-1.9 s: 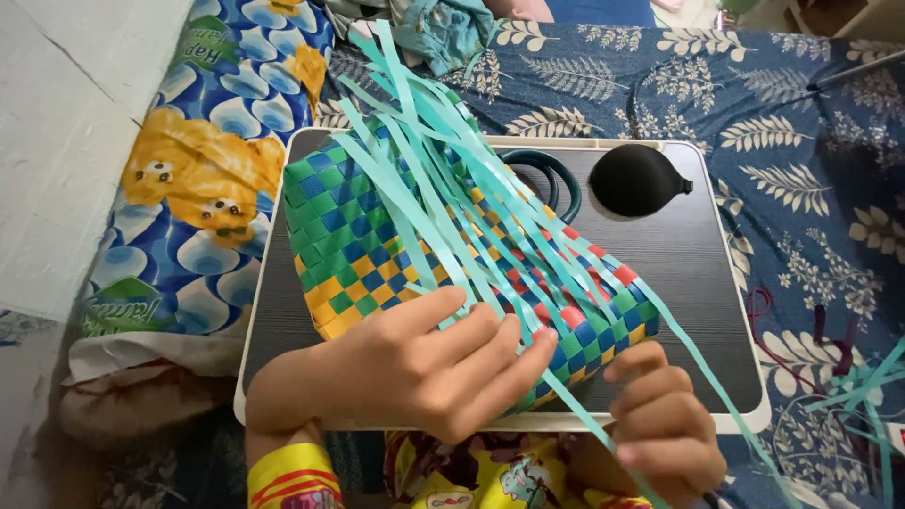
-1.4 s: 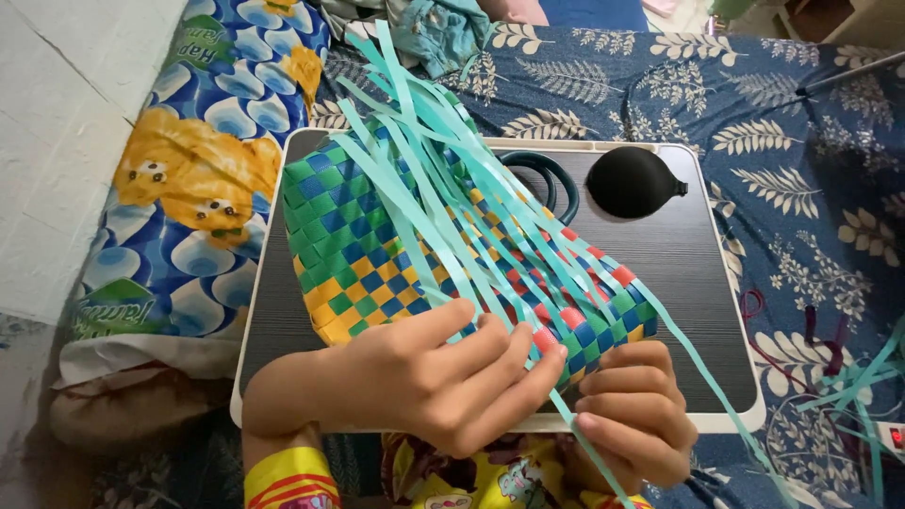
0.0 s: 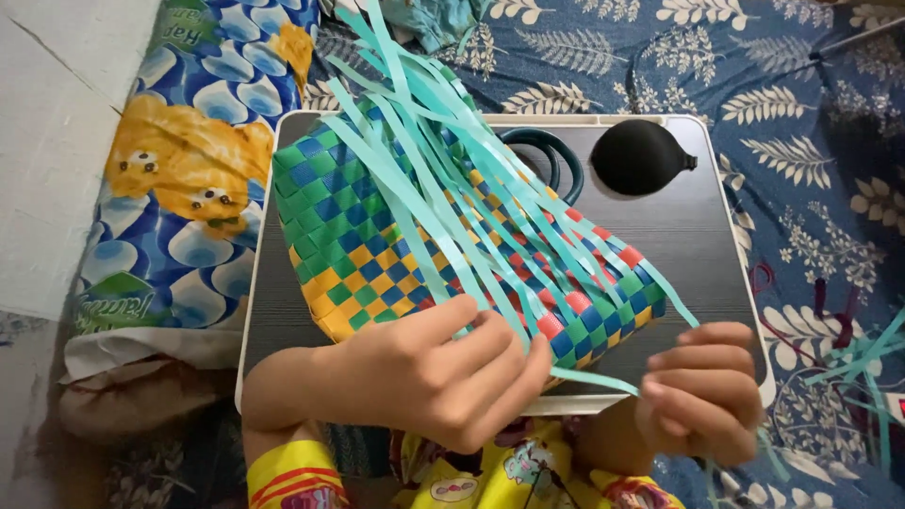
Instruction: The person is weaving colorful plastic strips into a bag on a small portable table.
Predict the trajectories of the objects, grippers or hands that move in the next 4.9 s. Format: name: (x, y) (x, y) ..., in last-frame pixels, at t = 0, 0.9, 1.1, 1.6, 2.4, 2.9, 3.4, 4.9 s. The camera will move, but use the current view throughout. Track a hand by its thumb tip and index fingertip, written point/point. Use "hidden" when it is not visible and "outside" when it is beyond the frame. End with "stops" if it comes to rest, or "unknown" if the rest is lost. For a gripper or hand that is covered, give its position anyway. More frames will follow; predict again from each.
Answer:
long turquoise plastic strip: (636, 392) (590, 487) (608, 493) (655, 448) (650, 464) (632, 466) stops
left hand: (539, 365)/(534, 340) (423, 383)/(379, 412) (426, 380)/(390, 406) (417, 382)/(381, 409) (461, 427)/(493, 396) (464, 422)/(487, 388) (465, 427)/(489, 389) (471, 421)/(463, 396)
right hand: (668, 418)/(649, 391) (515, 414)/(507, 414) (544, 415)/(540, 420) (585, 367)/(581, 360) (564, 378)/(569, 379) (558, 386)/(561, 371) (562, 379)/(559, 372) (559, 357)/(562, 360)

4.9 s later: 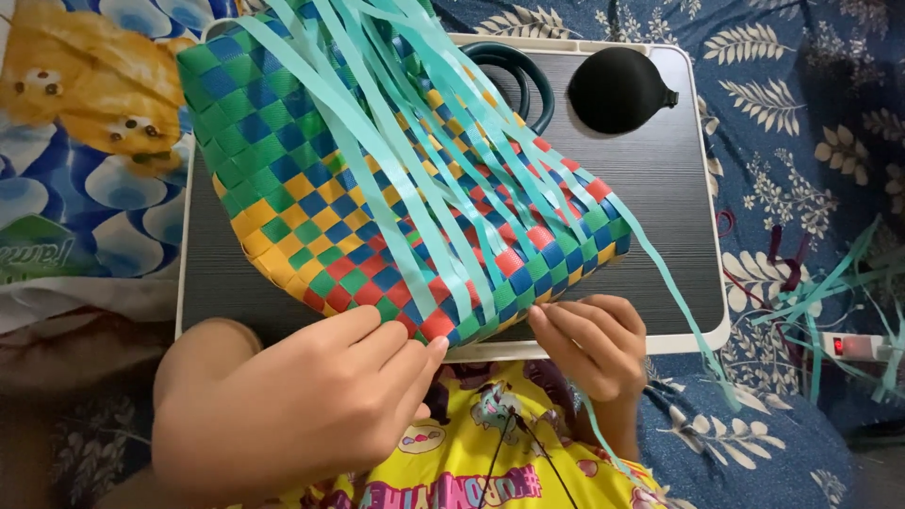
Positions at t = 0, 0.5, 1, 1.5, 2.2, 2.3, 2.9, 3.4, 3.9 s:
long turquoise plastic strip: (594, 424) (579, 436) (559, 432) (561, 432) (558, 438) (556, 435) (538, 397) (558, 380) (542, 361)
left hand: (428, 385)/(420, 357) (416, 398)/(442, 352) (404, 402)/(442, 352) (411, 409)/(441, 354) (411, 406)/(447, 351) (409, 405)/(447, 352) (416, 420)/(444, 351) (427, 431)/(441, 347) (418, 405)/(437, 351)
right hand: (526, 314)/(529, 317) (537, 336)/(541, 343) (529, 334)/(536, 341) (512, 367)/(525, 359) (560, 353)/(566, 374) (558, 353)/(577, 375) (525, 354)/(531, 367) (533, 326)/(539, 353) (542, 365)/(551, 376)

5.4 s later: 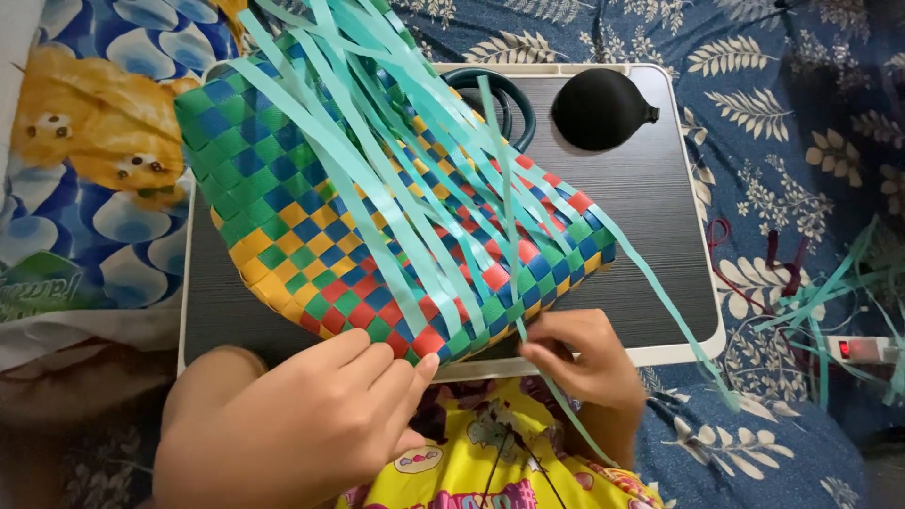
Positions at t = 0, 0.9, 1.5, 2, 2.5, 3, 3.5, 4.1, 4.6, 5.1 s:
long turquoise plastic strip: (515, 290) (489, 213) (515, 209) (512, 191) (510, 184) (430, 214) (434, 211) (441, 211) (445, 210) (452, 208)
left hand: (420, 426)/(436, 360) (416, 439)/(435, 366) (414, 441)/(433, 367) (412, 438)/(436, 366) (419, 433)/(434, 363) (414, 443)/(433, 365) (415, 439)/(434, 366) (416, 436)/(434, 367) (423, 436)/(434, 362) (422, 442)/(436, 365)
right hand: (521, 349)/(526, 358) (521, 351)/(530, 362) (518, 344)/(525, 356) (518, 347)/(526, 359) (515, 366)/(520, 376) (530, 336)/(527, 343) (524, 331)/(523, 347) (520, 336)/(514, 346) (522, 348)/(542, 359) (534, 347)/(533, 359)

